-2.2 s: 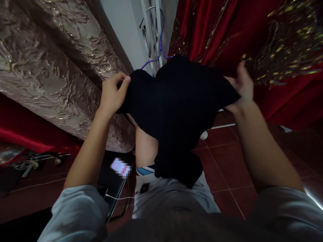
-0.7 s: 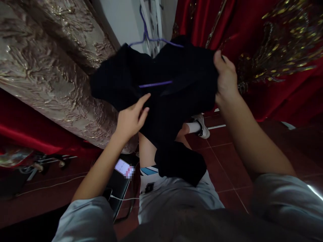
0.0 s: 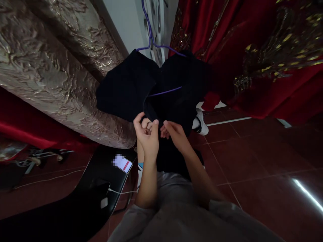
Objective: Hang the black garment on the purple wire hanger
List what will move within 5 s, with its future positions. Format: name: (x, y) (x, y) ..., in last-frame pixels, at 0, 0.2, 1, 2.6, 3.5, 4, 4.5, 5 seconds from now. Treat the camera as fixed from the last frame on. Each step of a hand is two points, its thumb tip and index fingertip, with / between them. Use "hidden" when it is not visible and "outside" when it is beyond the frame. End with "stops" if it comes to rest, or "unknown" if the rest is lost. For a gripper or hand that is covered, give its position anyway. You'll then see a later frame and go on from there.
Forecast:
black garment: (151, 97) (152, 98) (154, 96) (173, 102) (176, 129) (163, 115) (162, 112) (169, 104)
purple wire hanger: (155, 57) (155, 57) (155, 57) (155, 57) (155, 57) (155, 57) (164, 62) (158, 56)
left hand: (158, 120)/(147, 115) (159, 122)/(155, 124) (163, 126)/(163, 122) (128, 112)/(139, 113) (169, 128)/(169, 134) (137, 123)/(131, 122) (118, 105)/(118, 109) (128, 76)/(127, 76)
right hand: (165, 121)/(164, 131) (162, 120)/(162, 131) (163, 123)/(164, 133) (164, 122)/(164, 130) (174, 122)/(173, 115) (169, 84)/(162, 80) (182, 90)/(192, 94) (210, 78)/(221, 51)

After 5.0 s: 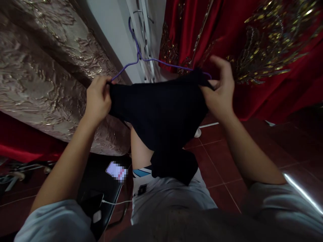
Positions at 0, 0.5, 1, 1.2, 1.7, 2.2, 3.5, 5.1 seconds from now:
black garment: (159, 111) (167, 104) (168, 99) (167, 88) (146, 142) (140, 164) (146, 112) (147, 109)
purple wire hanger: (144, 67) (140, 64) (138, 62) (126, 56) (122, 118) (141, 124) (149, 77) (149, 77)
left hand: (117, 85)/(117, 85) (112, 77)/(110, 82) (113, 80)/(113, 89) (117, 76)/(115, 81) (137, 105)/(127, 112) (153, 111)/(148, 105) (130, 131)/(135, 130) (155, 129)/(154, 126)

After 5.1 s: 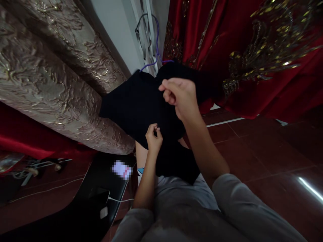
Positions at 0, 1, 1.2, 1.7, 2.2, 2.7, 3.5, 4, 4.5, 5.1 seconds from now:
black garment: (151, 108) (160, 108) (168, 114) (169, 137) (170, 127) (155, 126) (169, 113) (169, 106) (179, 95) (174, 97)
purple wire hanger: (155, 66) (155, 66) (155, 66) (155, 66) (155, 66) (155, 66) (158, 68) (153, 65) (165, 51) (152, 57)
right hand: (158, 82)/(158, 94) (151, 117)/(157, 123) (171, 118)/(173, 125) (169, 128)/(162, 127) (175, 103)/(177, 101) (167, 95)/(171, 100) (207, 85)/(214, 66) unknown

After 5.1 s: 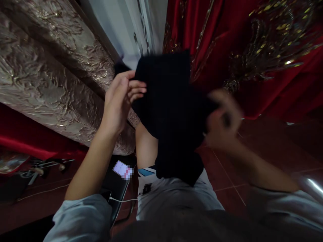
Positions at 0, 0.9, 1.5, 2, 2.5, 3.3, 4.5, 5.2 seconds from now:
black garment: (169, 101) (150, 106) (157, 102) (158, 109) (160, 110) (151, 106) (171, 115) (168, 136)
purple wire hanger: (149, 61) (134, 68) (147, 69) (142, 77) stops
left hand: (131, 82)/(137, 81) (110, 92)/(101, 78) (158, 120)/(154, 104) (151, 128)/(149, 126) (155, 133)/(151, 129) (163, 129)/(161, 121) (134, 126)/(137, 127) (158, 124)/(159, 124)

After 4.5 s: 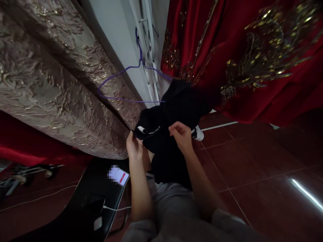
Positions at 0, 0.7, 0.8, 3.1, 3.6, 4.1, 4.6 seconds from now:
black garment: (172, 118) (169, 139) (170, 143) (171, 104) (156, 125) (142, 152) (151, 116)
purple wire hanger: (141, 79) (141, 79) (141, 79) (146, 68) (122, 96) (137, 121) (164, 89)
left hand: (133, 128)/(136, 129) (159, 127)/(159, 126) (167, 138)/(169, 140) (122, 86)/(121, 90) (130, 97)/(130, 102) (152, 120)/(143, 123) (125, 100)/(139, 111)
right hand: (168, 129)/(170, 132) (162, 150)/(161, 145) (167, 141)/(169, 140) unknown

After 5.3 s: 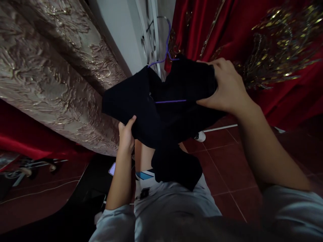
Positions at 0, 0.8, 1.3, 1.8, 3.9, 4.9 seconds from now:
black garment: (159, 108) (157, 110) (157, 110) (160, 110) (174, 116) (172, 136)
purple wire hanger: (166, 71) (157, 72) (160, 76) stops
left hand: (136, 116)/(132, 112) (131, 122)/(129, 122) (130, 131)/(131, 131) (151, 136)/(148, 131) (143, 118)/(143, 121) (166, 136)/(163, 132)
right hand: (195, 101)/(198, 64) (191, 102)/(183, 68) (165, 119)/(170, 110) (165, 132)/(169, 143) (174, 128)/(173, 135) (166, 115)/(169, 118)

